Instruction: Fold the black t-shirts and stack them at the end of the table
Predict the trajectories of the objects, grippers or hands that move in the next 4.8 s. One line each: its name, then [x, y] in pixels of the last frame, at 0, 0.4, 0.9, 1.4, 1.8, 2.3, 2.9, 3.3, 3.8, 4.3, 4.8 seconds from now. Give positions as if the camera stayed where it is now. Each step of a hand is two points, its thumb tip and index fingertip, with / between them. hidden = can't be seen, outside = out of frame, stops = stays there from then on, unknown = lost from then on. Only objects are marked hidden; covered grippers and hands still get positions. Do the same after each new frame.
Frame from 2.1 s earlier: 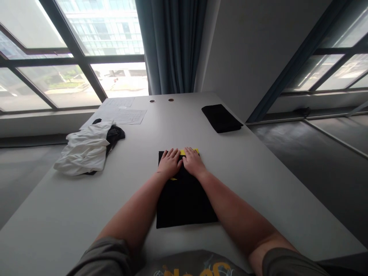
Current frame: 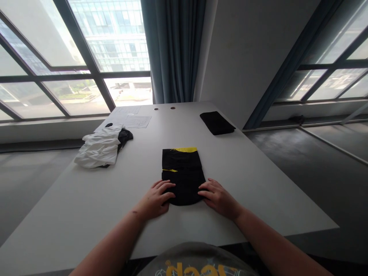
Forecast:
black t-shirt with white and yellow print: [183, 177] [184, 176] [184, 174] [184, 171] [184, 172] [184, 172] [185, 188] [185, 190] [185, 187] [183, 186] [183, 185]
left hand: [165, 204]/[175, 199] [161, 197]/[171, 190] [162, 187]/[166, 185] [166, 158]/[168, 161] [163, 160]/[163, 162] [181, 164]/[183, 158] [180, 168]/[180, 168] [184, 171]/[185, 172] [182, 168]/[181, 169] [179, 166]/[178, 168] [179, 165]/[178, 166]
right hand: [205, 197]/[197, 194] [208, 189]/[198, 188] [210, 186]/[204, 187] [202, 161]/[201, 165] [201, 162]/[202, 158] [187, 168]/[189, 158] [192, 169]/[189, 166] [192, 169]/[189, 168] [193, 166]/[190, 159] stops

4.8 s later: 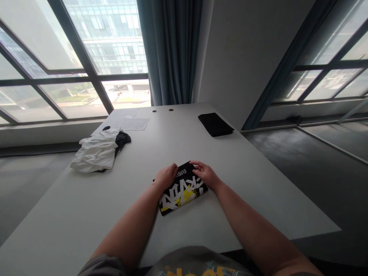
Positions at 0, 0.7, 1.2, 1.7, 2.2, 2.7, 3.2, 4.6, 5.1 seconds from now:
black t-shirt with white and yellow print: [182, 189] [183, 190] [182, 189] [181, 188] [181, 187] [180, 186] [183, 174] [188, 129] [203, 125]
left hand: [177, 168]/[177, 170] [179, 169]/[179, 170] [179, 169]/[179, 170] [177, 168]/[176, 169] [174, 169]/[173, 172] [174, 168]/[172, 171] [162, 164]/[162, 168] [168, 165]/[169, 163] [167, 164]/[169, 164]
right hand: [192, 171]/[189, 163] [191, 172]/[186, 167] [190, 171]/[187, 168] [190, 174]/[185, 170] [191, 173]/[186, 167] [191, 179]/[184, 172] [196, 169]/[193, 158] [195, 128]/[189, 116] unknown

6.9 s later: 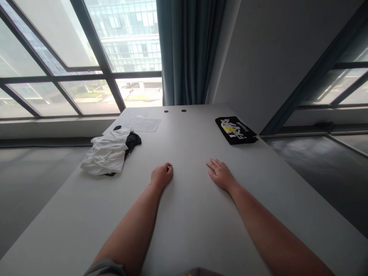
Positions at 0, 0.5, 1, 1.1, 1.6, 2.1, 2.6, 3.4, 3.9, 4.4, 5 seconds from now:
left hand: [170, 166]/[171, 167] [169, 166]/[170, 166] [174, 169]/[175, 166] [174, 171]/[175, 166] [174, 170]/[175, 165] [177, 165]/[174, 157] [188, 167]/[186, 159] [145, 158]/[139, 150] [117, 159]/[108, 154] [123, 159]/[112, 150] [161, 163]/[158, 155]
right hand: [210, 171]/[206, 163] [209, 171]/[206, 163] [209, 171]/[206, 163] [209, 171]/[206, 163] [209, 171]/[206, 163] [208, 170]/[205, 163] [204, 167]/[202, 159] [184, 193]/[185, 178] stops

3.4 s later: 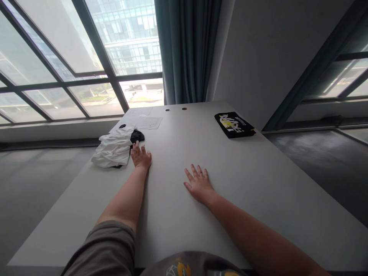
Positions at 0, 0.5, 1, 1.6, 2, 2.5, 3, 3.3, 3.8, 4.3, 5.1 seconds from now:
white t-shirt: [113, 148] [112, 147] [114, 145] [119, 149] [120, 148] [123, 149] [121, 151] [122, 150] [130, 148] [130, 149] [130, 151]
left hand: [148, 153]/[143, 145] [123, 154]/[115, 150] [129, 154]/[119, 146] [163, 157]/[160, 150] [172, 154]/[170, 151] [168, 171]/[169, 164] [134, 160]/[129, 159] [133, 159]/[134, 158] [159, 163]/[160, 163] [123, 155]/[117, 151] [144, 162]/[144, 161]

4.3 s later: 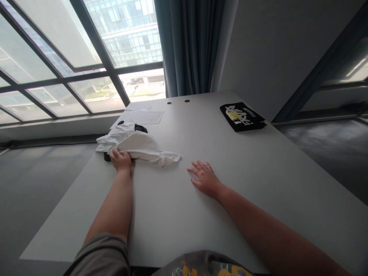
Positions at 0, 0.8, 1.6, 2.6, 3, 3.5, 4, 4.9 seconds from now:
white t-shirt: [131, 146] [129, 148] [138, 156] [150, 170] [151, 171] [156, 174] [189, 185] [195, 182]
crumpled black t-shirt: [140, 129] [140, 129] [140, 129] [140, 129] [140, 129] [140, 129] [140, 129] [137, 139]
left hand: [124, 152]/[118, 148] [145, 159]/[145, 158] [157, 163]/[154, 156] [172, 172]/[174, 168] [156, 164]/[156, 159] [160, 156]/[156, 149] [199, 166]/[200, 158] [145, 148]/[144, 145]

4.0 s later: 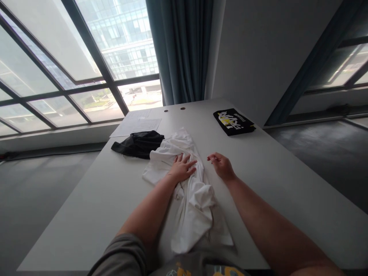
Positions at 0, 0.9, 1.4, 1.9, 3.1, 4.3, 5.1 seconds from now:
crumpled black t-shirt: [139, 144] [135, 146] [133, 147] [123, 144] [121, 146] stops
left hand: [195, 169]/[196, 162] [143, 155]/[142, 152] [142, 161]/[141, 159] [115, 147]/[113, 143] [138, 148]/[136, 147] [175, 173]/[178, 165] [175, 173]/[178, 164]
right hand: [210, 157]/[207, 160] [201, 168]/[198, 165] [201, 167]/[198, 165] [202, 167]/[198, 165] [201, 166]/[196, 163] [226, 134]/[224, 132] [231, 127]/[229, 125]

